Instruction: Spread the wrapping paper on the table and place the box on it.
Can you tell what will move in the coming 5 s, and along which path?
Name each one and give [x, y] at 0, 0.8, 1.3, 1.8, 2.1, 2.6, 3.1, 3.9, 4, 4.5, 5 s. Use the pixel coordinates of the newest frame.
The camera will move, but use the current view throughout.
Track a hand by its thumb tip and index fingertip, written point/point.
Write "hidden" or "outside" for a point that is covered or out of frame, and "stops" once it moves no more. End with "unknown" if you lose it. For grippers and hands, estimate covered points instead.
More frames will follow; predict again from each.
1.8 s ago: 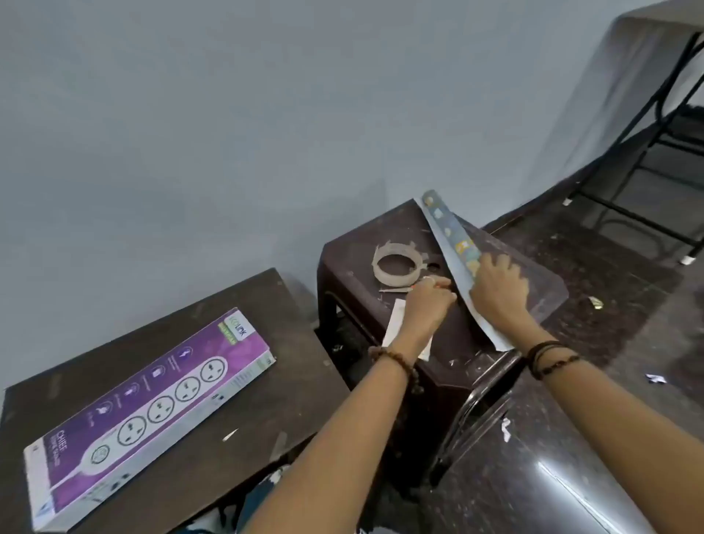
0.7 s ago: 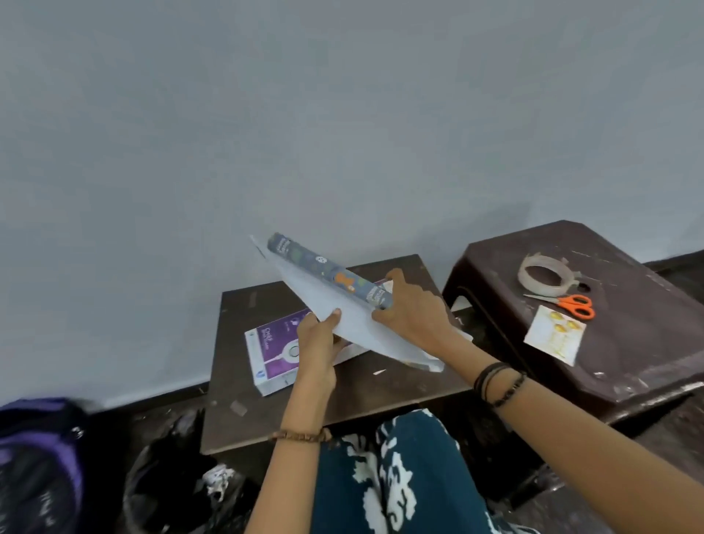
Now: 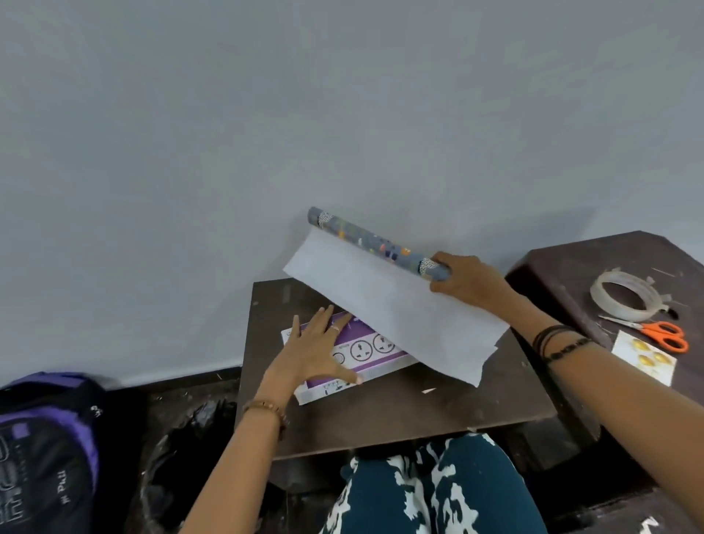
blue patterned wrapping paper: [394, 295] [425, 276] [413, 366] [371, 340] [376, 364] [382, 369] [399, 381] [389, 370] [390, 368] [403, 353] [406, 377]
purple power strip box: [357, 352] [280, 240] [354, 265] [397, 292] [369, 333] [374, 316] [377, 331] [385, 297] [386, 297] [381, 293] [379, 305]
left hand: [362, 374]/[349, 308] [319, 293]/[247, 262] [382, 295]/[342, 279] [400, 349]/[378, 324] [362, 379]/[355, 349] [370, 392]/[366, 359] [387, 399]/[389, 385] [379, 341]/[381, 346] [374, 321]/[372, 308] [387, 309]/[391, 280] [386, 324]/[387, 291]
right hand: [432, 284]/[433, 270] [458, 282]/[459, 267] [407, 301]/[408, 289] [401, 298]/[406, 273] [385, 351]/[374, 308] [414, 376]/[388, 332] [398, 354]/[382, 326] [399, 363]/[398, 321] [392, 398]/[393, 346] [394, 427]/[373, 391] [389, 439]/[396, 448]

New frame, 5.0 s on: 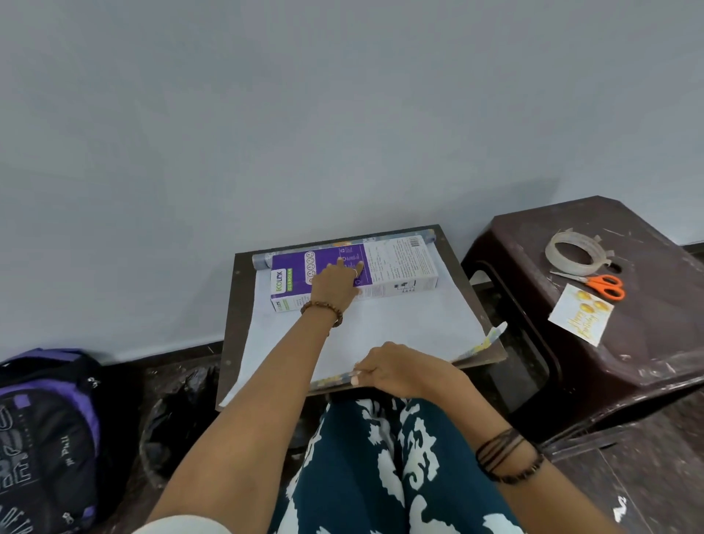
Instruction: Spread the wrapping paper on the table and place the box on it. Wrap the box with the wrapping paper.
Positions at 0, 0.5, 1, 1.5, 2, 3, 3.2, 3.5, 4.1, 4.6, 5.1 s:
blue patterned wrapping paper: [368, 325] [368, 342] [371, 343] [368, 335] [366, 342] [367, 366] [371, 370] [378, 369] [371, 374] [364, 367] [366, 368]
purple power strip box: [354, 272] [347, 277] [342, 281] [342, 279] [322, 294] [349, 309] [339, 324] [351, 321] [354, 316] [351, 311] [351, 310]
left hand: [357, 285]/[358, 256] [357, 288]/[353, 267] [358, 292]/[353, 270] [359, 288]/[351, 268] [355, 286]/[349, 277] [353, 332]/[353, 300] [355, 331]/[354, 320] [342, 386]/[359, 371] [354, 348]/[344, 314] [292, 321]/[274, 329] [268, 318]/[257, 336]
right hand: [351, 375]/[360, 386] [367, 242]/[368, 248] [348, 250]/[336, 227] [352, 213]/[348, 211] [368, 264]/[359, 251] [355, 292]/[359, 270] [385, 303]/[369, 288] [399, 322]/[378, 308] [392, 341]/[375, 330] [428, 301]/[443, 290] [424, 301]/[434, 291]

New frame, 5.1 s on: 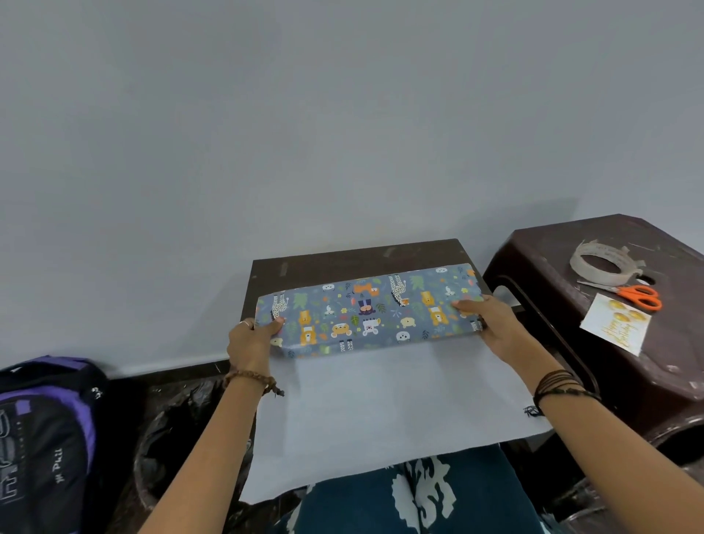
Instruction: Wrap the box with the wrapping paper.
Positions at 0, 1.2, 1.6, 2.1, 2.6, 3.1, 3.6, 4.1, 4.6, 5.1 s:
blue patterned wrapping paper: [383, 374] [392, 375] [391, 356] [380, 355] [388, 353] [375, 362] [377, 362] [381, 365] [385, 359] [382, 358]
purple power strip box: [368, 312] [368, 310] [365, 302] [366, 303] [367, 302] [369, 301] stops
left hand: [283, 316]/[271, 332] [358, 358]/[378, 317] [354, 375]/[403, 351] [353, 375]/[399, 349] [354, 374]/[400, 348] [326, 350]/[326, 300] [274, 370]/[311, 300] [368, 317]/[362, 276] [360, 314]/[363, 273] [359, 315]/[368, 277]
right hand: [446, 304]/[454, 299] [397, 326]/[380, 294] [393, 307]/[376, 283] [379, 322]/[376, 291] [389, 308]/[390, 308] [392, 305]/[383, 299] [417, 300]/[377, 290] [420, 297]/[377, 287] [420, 337]/[387, 299] [400, 306]/[386, 284]

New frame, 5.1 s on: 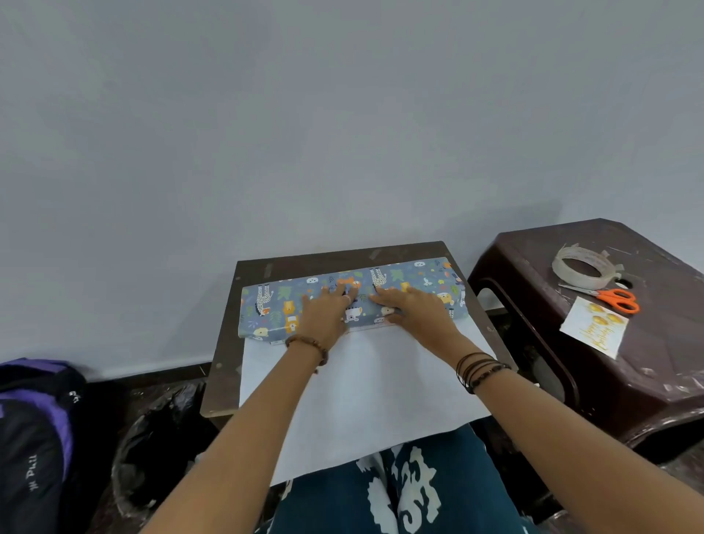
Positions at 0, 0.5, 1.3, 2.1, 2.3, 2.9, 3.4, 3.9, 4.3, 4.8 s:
left hand: [343, 318]/[352, 280] [285, 334]/[289, 307] [275, 332]/[278, 315] [260, 322]/[260, 316] [265, 311]/[270, 324] [273, 315]/[257, 322] [272, 316]/[255, 321] [272, 314]/[256, 319] [269, 322]/[257, 328] [268, 319]/[239, 297]
right hand: [384, 309]/[370, 287] [388, 312]/[374, 288] [398, 320]/[380, 299] [406, 313]/[388, 297] [403, 318]/[389, 297] [398, 311]/[393, 295] [408, 303]/[436, 280] [413, 303]/[437, 276] [411, 296]/[429, 265] [388, 299]/[382, 287]

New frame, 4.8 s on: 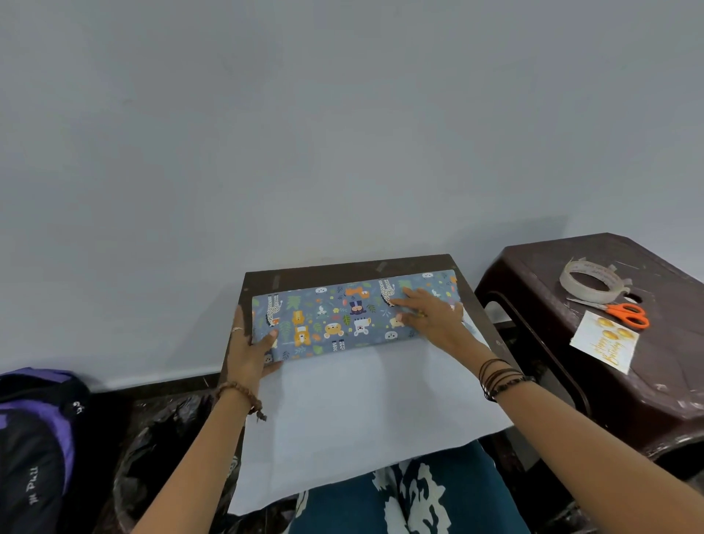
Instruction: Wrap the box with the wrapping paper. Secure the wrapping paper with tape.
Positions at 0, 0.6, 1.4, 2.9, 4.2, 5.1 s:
blue patterned wrapping paper: [365, 380] [365, 378] [374, 364] [369, 366] [345, 381] [341, 380]
purple power strip box: [356, 315] [358, 315] [362, 310] [354, 312] [323, 318] [324, 318]
roll of clear tape: [592, 281] [592, 281] [592, 281] [597, 279] [442, 280] [469, 301]
orange-handled scissors: [616, 310] [616, 310] [616, 310] [616, 310] [616, 310] [590, 304]
left hand: [276, 330]/[247, 308] [272, 340]/[270, 323] [370, 400]/[397, 384] [362, 313]/[361, 306] [331, 320]/[329, 314] [334, 317]/[336, 313]
right hand: [396, 312]/[390, 299] [404, 313]/[389, 300] [380, 318]/[363, 300] [571, 282]/[580, 260] [439, 321]/[429, 292] [603, 304]/[604, 299]

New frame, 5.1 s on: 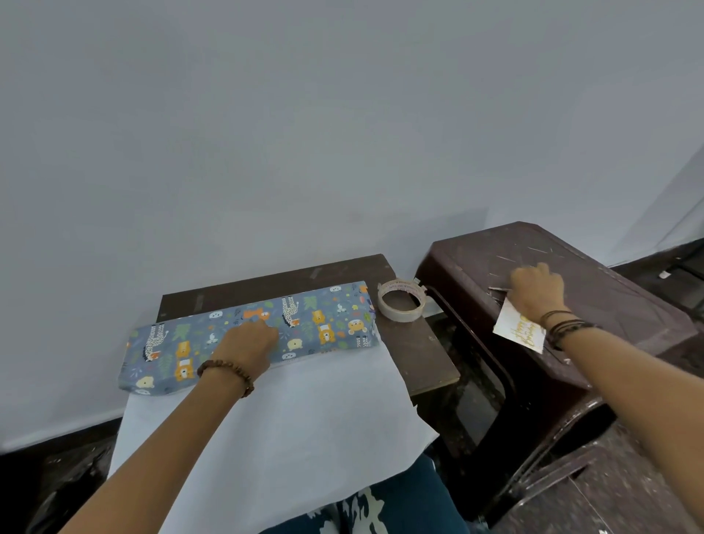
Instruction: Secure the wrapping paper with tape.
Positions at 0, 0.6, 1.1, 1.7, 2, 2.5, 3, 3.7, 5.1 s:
roll of clear tape: [401, 301] [401, 301] [401, 301] [396, 298] [401, 297] [405, 296] [391, 294] [381, 304] [381, 304]
orange-handled scissors: [508, 291] [460, 298] [415, 306] [413, 362] stops
left hand: [261, 335]/[265, 329] [261, 335]/[266, 329] [261, 335]/[267, 328] [257, 340]/[254, 335] [258, 382]/[254, 354] [265, 363]/[256, 345] [260, 373]/[253, 345] [264, 372]/[257, 346] [269, 374]/[261, 347]
right hand: [520, 289]/[521, 284] [472, 267]/[470, 262] [417, 310]/[424, 314] [399, 296]/[396, 303] [380, 294]/[385, 305] [394, 333]/[383, 317] [392, 310]/[392, 296] [266, 368]/[268, 369] [268, 353]/[277, 328]

